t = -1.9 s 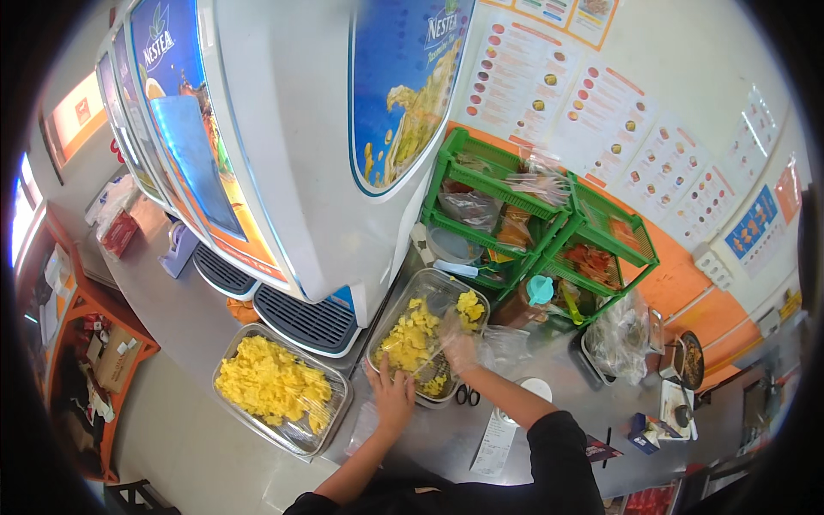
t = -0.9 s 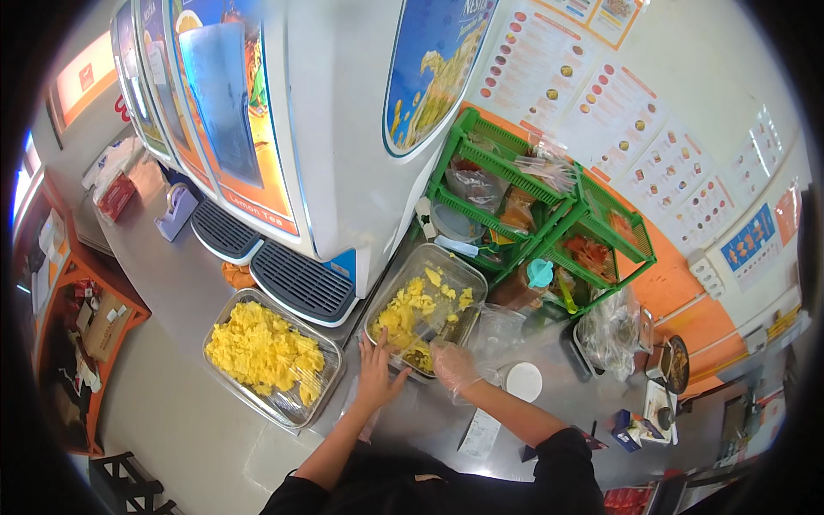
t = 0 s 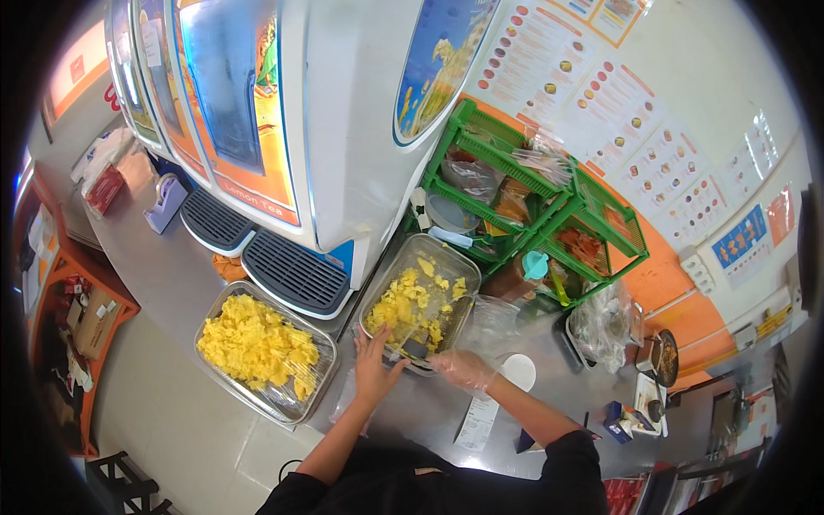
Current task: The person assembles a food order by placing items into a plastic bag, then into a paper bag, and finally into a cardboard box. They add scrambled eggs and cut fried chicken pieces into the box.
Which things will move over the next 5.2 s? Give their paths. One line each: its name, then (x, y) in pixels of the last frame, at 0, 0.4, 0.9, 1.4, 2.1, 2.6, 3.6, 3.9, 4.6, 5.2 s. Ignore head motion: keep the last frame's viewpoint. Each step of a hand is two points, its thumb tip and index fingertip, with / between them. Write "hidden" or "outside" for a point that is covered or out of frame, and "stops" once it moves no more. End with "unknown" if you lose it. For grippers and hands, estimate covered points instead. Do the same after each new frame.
small metal scoop: (415, 349) (393, 333) (415, 337) (520, 432) (550, 437) (552, 441) (396, 329) (405, 347) (546, 366) (639, 456)
purple cardboard meal box: (528, 440) (528, 440) (528, 440) (528, 440) (586, 453) (569, 447) (543, 436) stops
left hand: (407, 362)/(390, 331) (408, 361)/(391, 327) (404, 348)/(397, 339) (451, 422)/(444, 406) (516, 432)/(517, 411) (515, 438)/(521, 418) (403, 360)/(385, 334) (402, 359)/(382, 334) (462, 395)/(466, 377) (610, 413)/(606, 401)
right hand: (433, 364)/(432, 365) (411, 341)/(408, 349) (441, 342)/(430, 348) (540, 448)/(538, 459) (535, 458)/(543, 448) (540, 462)/(535, 454) (418, 354)/(413, 351) (431, 359)/(426, 359) (568, 389)/(565, 397) (635, 472)/(630, 468)

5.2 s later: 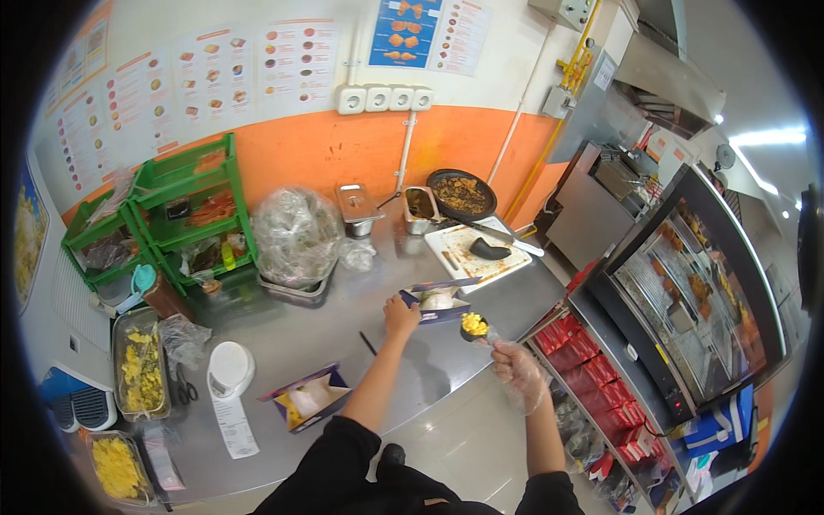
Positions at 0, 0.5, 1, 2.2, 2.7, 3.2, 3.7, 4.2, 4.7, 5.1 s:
small metal scoop: (474, 328) (435, 299) (433, 290) (151, 382) (151, 382) (151, 382) (151, 382) (151, 382) hidden hidden
small clear plastic sauce packet: hidden hidden hidden (96, 218) (99, 185) (226, 392) (408, 407) (439, 291) hidden hidden
left hand: (415, 305)/(399, 297) (400, 305)/(397, 291) (403, 309)/(393, 295) (116, 204)/(118, 200) (91, 171)/(93, 171) (238, 366)/(236, 369) (401, 391)/(396, 407) (309, 393)/(309, 385) (359, 439)/(349, 424) (478, 382)/(466, 376)
right hand: (497, 344)/(486, 344) (442, 319)/(441, 310) (438, 317)/(438, 304) (174, 406)/(182, 406) (193, 424)/(190, 409) (230, 381)/(237, 354) (415, 400)/(413, 396) (453, 293)/(449, 288) (570, 315)/(569, 313) (635, 263)/(637, 253)

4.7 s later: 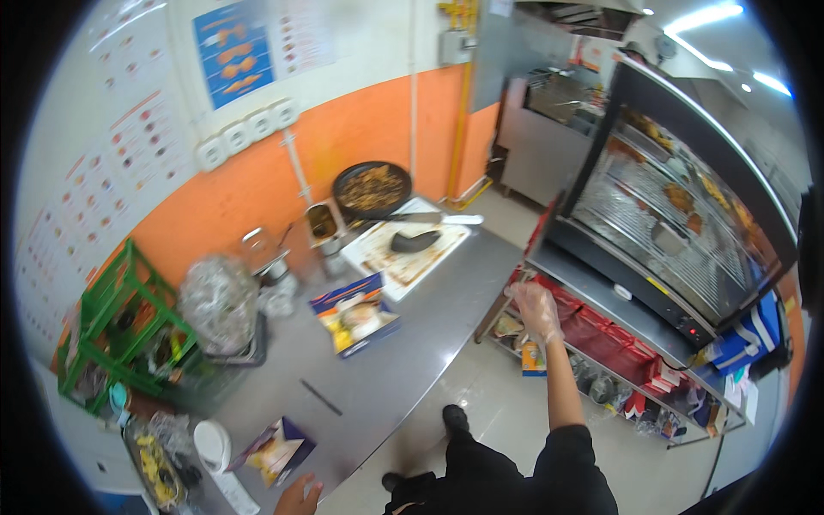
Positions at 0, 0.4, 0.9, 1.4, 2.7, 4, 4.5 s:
food warmer sliding glass door: (637, 193) (650, 188) (656, 183) (697, 198) (715, 227) stops
black stone pestle: (413, 242) (413, 242) (413, 242) (413, 242) (422, 240) (395, 178) (386, 193)
fried chicken fillet: hidden hidden hidden hidden hidden (640, 175) (442, 196)
left hand: (317, 487)/(310, 473) (436, 394)/(426, 388) (488, 349)/(476, 345) (488, 355)/(479, 350) (422, 253)/(418, 238) (400, 190)/(387, 190) (385, 203)/(380, 195)
right hand: (519, 292)/(520, 288) (592, 197)/(591, 185) (595, 204)/(594, 194) (650, 159)/(655, 151) (665, 148)/(668, 145) (651, 194)/(661, 176) (442, 245)/(428, 235)

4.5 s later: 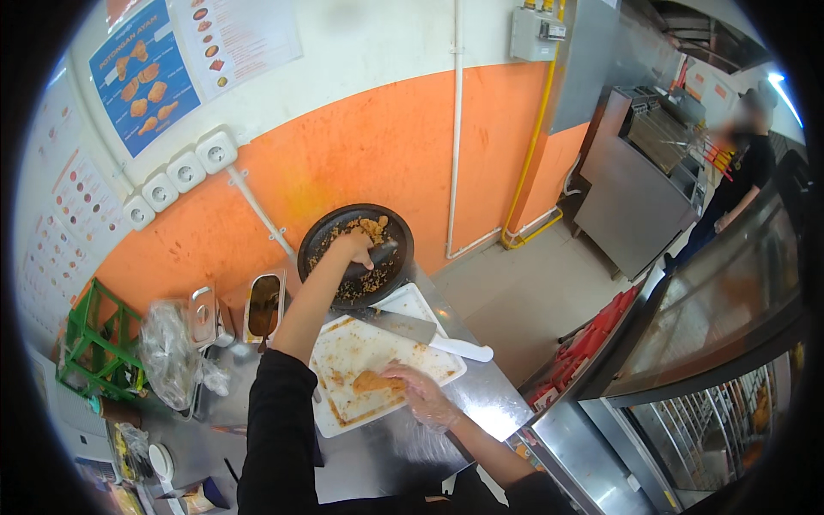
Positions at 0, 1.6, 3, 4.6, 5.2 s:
fried chicken fillet: (376, 381) (395, 418) stops
white cutting board: (380, 360) (369, 347) (394, 383) (394, 383) (400, 381)
left hand: (369, 271)/(369, 253) (301, 363)/(297, 368) (375, 444)/(355, 426) (390, 472)/(376, 465) (346, 417)/(326, 400)

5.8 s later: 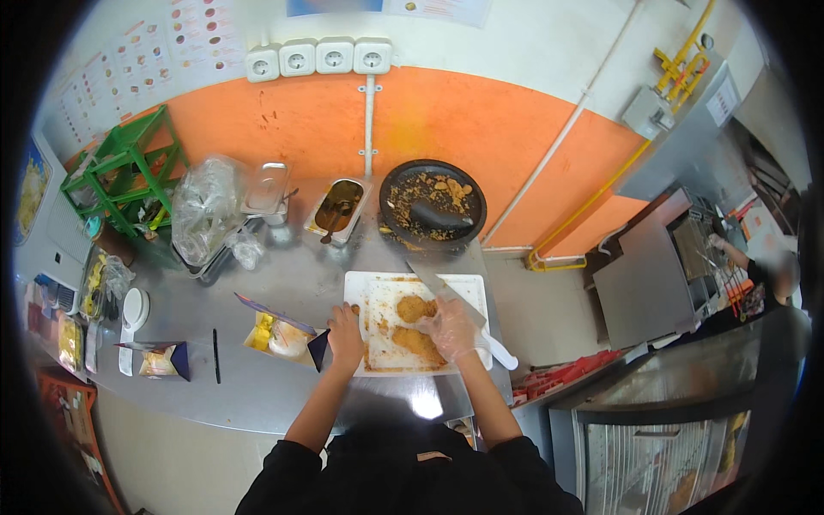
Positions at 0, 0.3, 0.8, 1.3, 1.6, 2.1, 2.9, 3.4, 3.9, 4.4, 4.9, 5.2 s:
fried chicken fillet: (417, 344) (417, 344) (417, 344) (417, 344) (423, 358) (427, 361) (431, 348) stops
fried chicken fillet: (416, 309) (420, 319) (423, 325) (427, 330) (417, 336) (407, 341) stops
white cutting board: (416, 323) (418, 332) (418, 338) (417, 344) (422, 344) (420, 343) stops
white-handled kitchen knife: (466, 313) (466, 313) (466, 313) (466, 313) (466, 313) (466, 313) (466, 313) (466, 313) (466, 313) (461, 327) (431, 359) (429, 355)
left hand: (350, 332)/(342, 302) (355, 352)/(344, 322) (359, 364)/(346, 337) (363, 372)/(351, 346) (362, 376)/(352, 352) (363, 374)/(351, 352) (375, 365)/(363, 335) (462, 339)/(442, 330) (493, 392)/(480, 389) (398, 317)/(393, 306) (412, 299)/(406, 281) (408, 296)/(401, 279)
right hand: (429, 320)/(440, 302) (441, 301)/(443, 296) (452, 289)/(444, 295) (437, 230)/(447, 227) (419, 368)/(412, 331) (412, 376)/(398, 356) (423, 225)/(433, 232) (476, 245)/(465, 233) (475, 320)/(494, 288) (483, 347)/(480, 344) (447, 370)/(453, 375) (448, 367)/(453, 374)

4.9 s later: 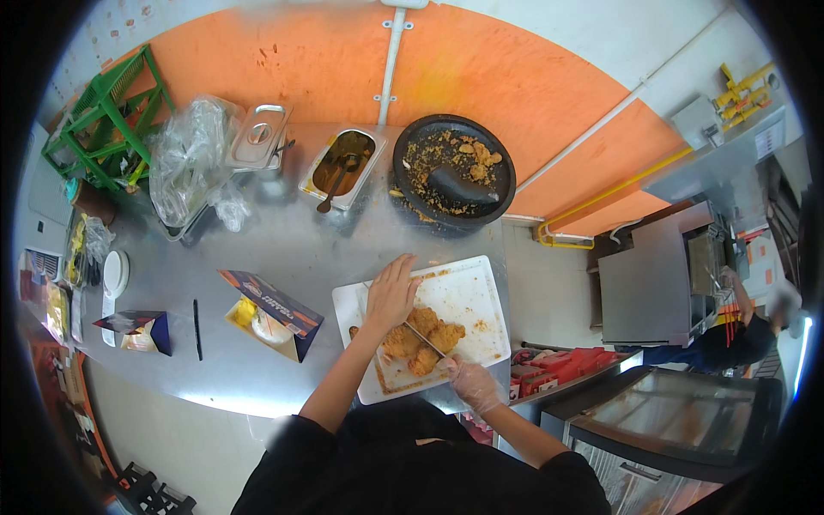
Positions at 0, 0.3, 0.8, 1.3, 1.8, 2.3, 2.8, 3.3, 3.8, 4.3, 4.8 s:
white-handled kitchen knife: (430, 345) (429, 341) (434, 333) (443, 327) (444, 321) (429, 306) (426, 342) (420, 346) (414, 358) (417, 354) (466, 290)
left hand: (418, 280)/(413, 259) (414, 277)/(408, 255) (420, 268)/(415, 247) (428, 261)/(423, 235) (435, 254)/(430, 229) (405, 287)/(399, 266) (395, 285)/(391, 265) (394, 289)/(387, 265) (389, 294)/(379, 268) (392, 298)/(383, 270) (305, 409)/(311, 394)
right hand: (447, 361)/(452, 364) (449, 359)/(452, 364) (453, 354)/(461, 359) (464, 347)/(470, 350) (468, 337)/(465, 340) (465, 332)/(460, 334) (453, 361)/(454, 363) (439, 365)/(447, 369) (437, 379)/(446, 384) (436, 367)/(442, 370) (480, 333)/(493, 312)

